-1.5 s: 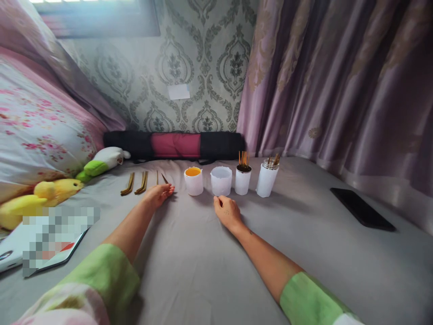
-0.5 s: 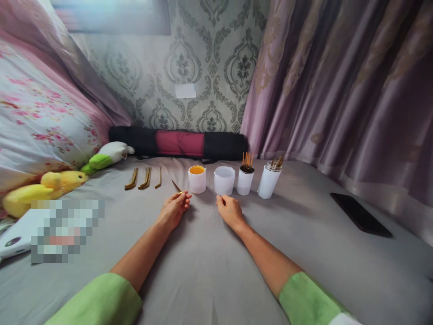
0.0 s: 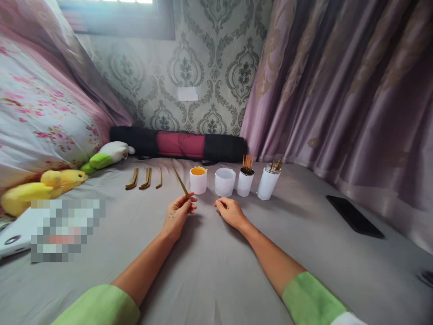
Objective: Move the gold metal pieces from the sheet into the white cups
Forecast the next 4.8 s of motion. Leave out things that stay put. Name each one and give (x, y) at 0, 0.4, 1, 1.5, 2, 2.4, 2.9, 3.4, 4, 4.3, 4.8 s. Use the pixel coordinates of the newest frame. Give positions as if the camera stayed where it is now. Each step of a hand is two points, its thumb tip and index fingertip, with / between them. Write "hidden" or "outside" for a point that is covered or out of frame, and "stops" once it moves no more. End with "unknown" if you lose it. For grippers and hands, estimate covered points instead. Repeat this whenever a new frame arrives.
gold metal spoon: (182, 183) (196, 179) (210, 184) (217, 192) (220, 193) (220, 193) (221, 193) (222, 194) (222, 197) (223, 196) (226, 196)
left hand: (194, 199)/(194, 194) (201, 205)/(205, 200) (206, 211)/(212, 207) (209, 215)/(216, 212) (210, 216)/(216, 215) (211, 217)/(216, 216) (213, 217)/(217, 213) (214, 221)/(217, 212) (214, 223)/(217, 215) stops
right hand: (218, 201)/(215, 207) (218, 199)/(215, 203) (219, 193)/(214, 198) (219, 191)/(214, 195) (217, 193)/(215, 197) (217, 193)/(215, 197) (219, 193)/(216, 197) (222, 193)/(219, 197) (224, 187)/(222, 190) (229, 177)/(227, 182) (239, 170)/(239, 177)

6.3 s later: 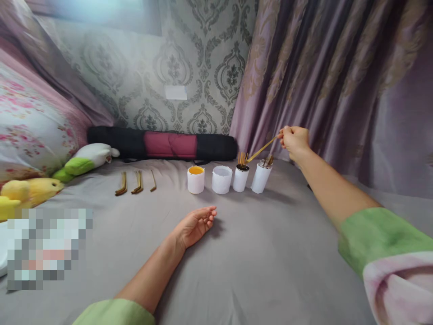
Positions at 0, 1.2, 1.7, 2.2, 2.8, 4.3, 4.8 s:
gold metal spoon: (262, 148) (250, 156) (247, 159) stops
right hand: (284, 124)/(279, 132) (253, 146)/(251, 150) (250, 150)/(248, 153) (248, 154)/(245, 158) (246, 156)/(245, 160) (245, 161)/(245, 163) (247, 158)/(246, 160)

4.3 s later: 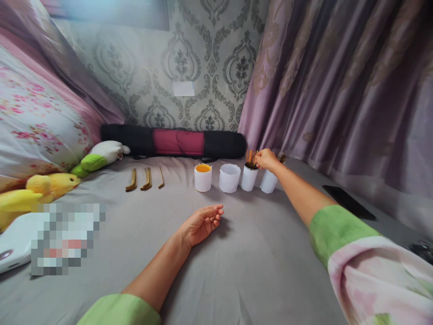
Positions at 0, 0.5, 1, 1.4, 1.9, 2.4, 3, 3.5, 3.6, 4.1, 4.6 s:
right hand: (255, 159)/(254, 162) (256, 156)/(255, 158) (260, 148)/(258, 151) (261, 140)/(259, 148) (266, 142)/(262, 152) (260, 156)/(257, 166) (233, 184)/(229, 195) (231, 190)/(227, 200) stops

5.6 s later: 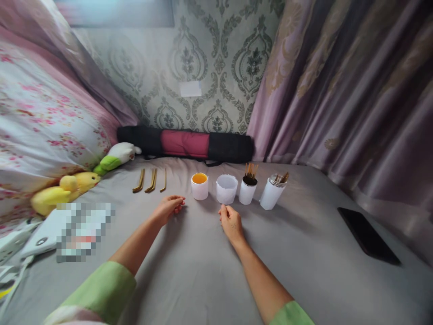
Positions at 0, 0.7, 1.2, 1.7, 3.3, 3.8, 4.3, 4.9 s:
left hand: (186, 198)/(185, 199) (165, 188)/(168, 188) stops

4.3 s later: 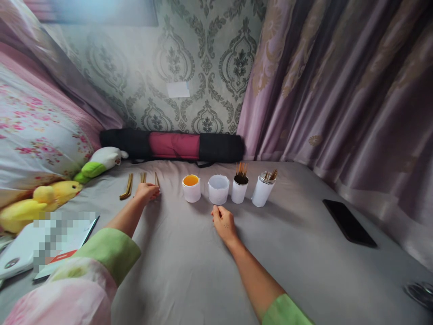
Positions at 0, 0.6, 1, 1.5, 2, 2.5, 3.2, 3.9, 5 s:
gold metal spoon: hidden (161, 184) (162, 186) (167, 191) (174, 196) (174, 194) (186, 191) (207, 199) (213, 209)

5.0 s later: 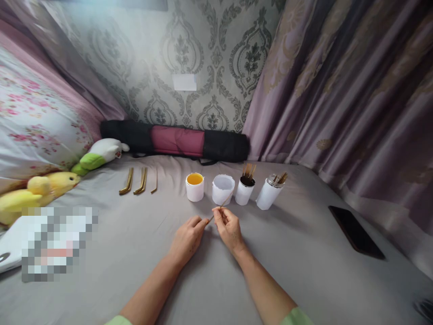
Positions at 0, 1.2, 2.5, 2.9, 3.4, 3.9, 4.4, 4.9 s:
gold metal spoon: (218, 210) (223, 205) (228, 207) (229, 213) (231, 212) (230, 213) (251, 195) (269, 173)
left hand: (205, 227)/(212, 222) (208, 227)/(213, 225) (213, 231)/(217, 226) (214, 233)/(217, 228) (213, 235)/(216, 229) (212, 233)/(215, 228) (204, 224)/(209, 221) (202, 223)/(207, 219)
right hand: (216, 212)/(212, 212) (218, 211)/(213, 212) (224, 210)/(220, 212) (237, 203)/(233, 202) (254, 192)/(248, 195) (254, 193)/(250, 197) (280, 175)/(276, 180) (303, 152)/(297, 158)

